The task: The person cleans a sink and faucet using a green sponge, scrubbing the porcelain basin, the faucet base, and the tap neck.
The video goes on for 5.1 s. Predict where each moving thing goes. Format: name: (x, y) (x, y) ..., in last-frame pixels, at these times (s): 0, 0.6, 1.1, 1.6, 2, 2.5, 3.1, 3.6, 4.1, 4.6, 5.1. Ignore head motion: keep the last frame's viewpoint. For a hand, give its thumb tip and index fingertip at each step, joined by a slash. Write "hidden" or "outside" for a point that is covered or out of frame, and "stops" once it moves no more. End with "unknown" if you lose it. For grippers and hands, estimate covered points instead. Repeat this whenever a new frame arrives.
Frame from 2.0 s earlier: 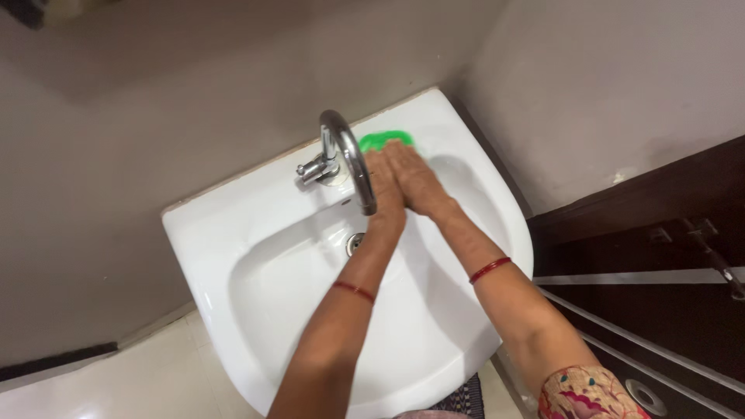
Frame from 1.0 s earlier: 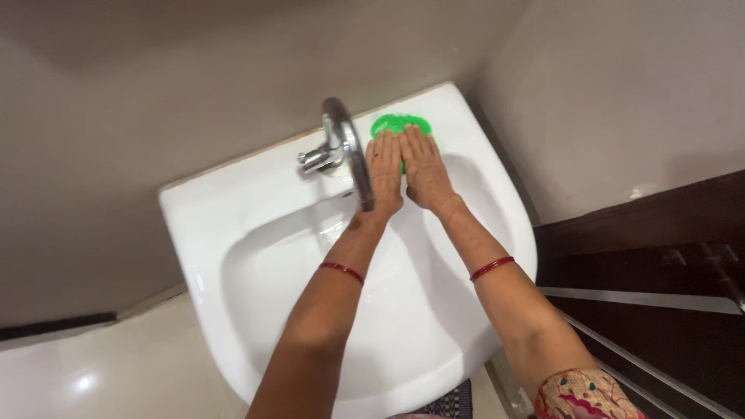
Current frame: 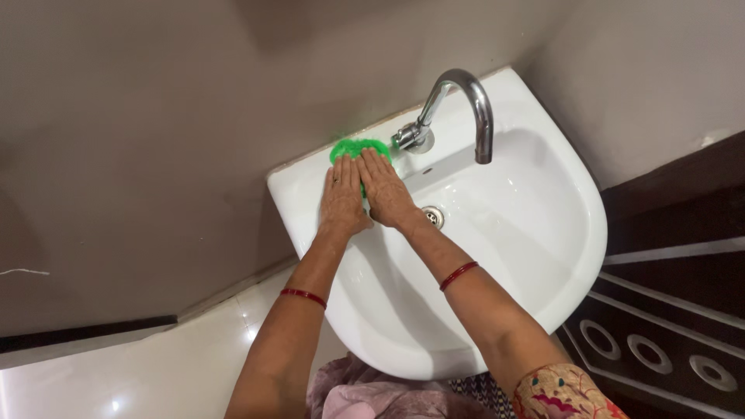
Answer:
green mesh scrub sponge: (360, 156) (353, 152) (372, 148) (376, 159) (348, 159) (418, 178) (461, 159) (442, 140) (439, 151) (436, 151) (491, 138)
left hand: (367, 222)/(354, 158) (359, 227)/(346, 156) (380, 225)/(366, 151) (383, 238)/(368, 162) (362, 235)/(344, 166) (413, 197)/(417, 184) (448, 172)/(443, 139) (409, 159)/(388, 125) (419, 161)/(391, 125) (403, 137)/(393, 126) (396, 179)/(395, 147)
right hand: (378, 201)/(361, 159) (366, 202)/(353, 155) (385, 211)/(372, 148) (388, 217)/(374, 163) (367, 220)/(351, 165) (438, 198)/(427, 176) (484, 160)/(487, 142) (471, 131)/(457, 123) (452, 138)/(459, 135) (449, 139)/(456, 138) (487, 149)/(501, 133)

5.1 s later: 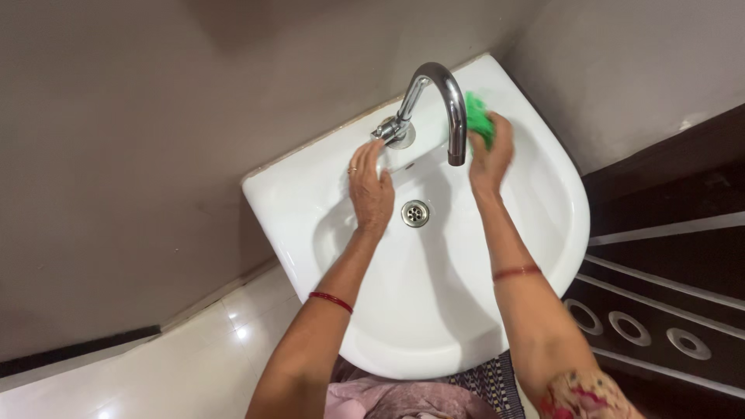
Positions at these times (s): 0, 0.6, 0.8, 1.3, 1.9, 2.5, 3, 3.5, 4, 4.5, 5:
green mesh scrub sponge: (477, 120) (340, 155) (338, 148) (330, 149) (320, 157) (374, 161) (484, 148) (446, 113) (449, 113) (441, 140) (343, 159)
left hand: (384, 173)/(380, 139) (362, 159)/(347, 140) (358, 159)/(343, 136) (350, 162)/(331, 139) (340, 172)/(321, 148) (396, 171)/(382, 155) (399, 150)/(374, 119) (397, 155)/(378, 115) (398, 160)/(377, 114) (402, 157)/(375, 115) (347, 171)/(334, 148)
right hand: (474, 132)/(487, 114) (333, 201)/(334, 159) (328, 200)/(324, 155) (326, 202)/(312, 164) (318, 215)/(302, 175) (369, 192)/(365, 169) (483, 155)/(492, 134) (452, 134)/(470, 92) (458, 135)/(484, 91) (446, 164)/(456, 128) (339, 186)/(335, 153)

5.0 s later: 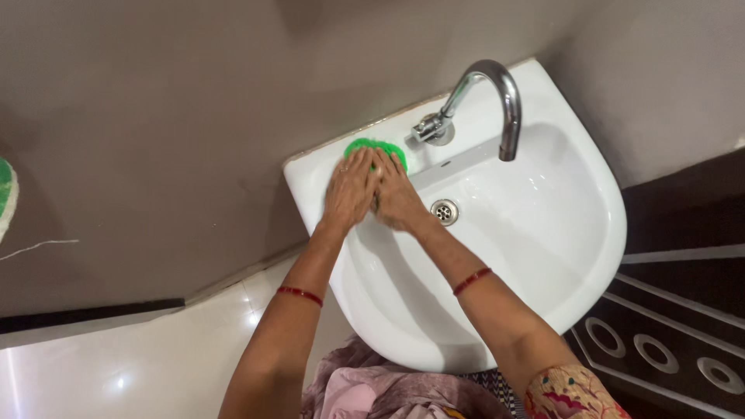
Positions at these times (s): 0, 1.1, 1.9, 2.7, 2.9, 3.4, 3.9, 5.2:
green mesh scrub sponge: (375, 157) (342, 164) (344, 178) (410, 238) (424, 251) (458, 282) (429, 282) (418, 238)
left hand: (378, 168)/(367, 146) (355, 183)/(334, 158) (358, 198)/(340, 173) (440, 286)/(424, 293) (419, 291)/(424, 276) (451, 293)/(445, 299) (426, 289)/(414, 281) (420, 264)/(413, 256)
right hand: (368, 182)/(368, 150) (332, 208)/(325, 168) (340, 215)/(332, 180) (435, 295)/(436, 293) (420, 292)/(425, 288) (470, 300)/(457, 286) (430, 291)/(421, 290) (423, 275)/(413, 253)

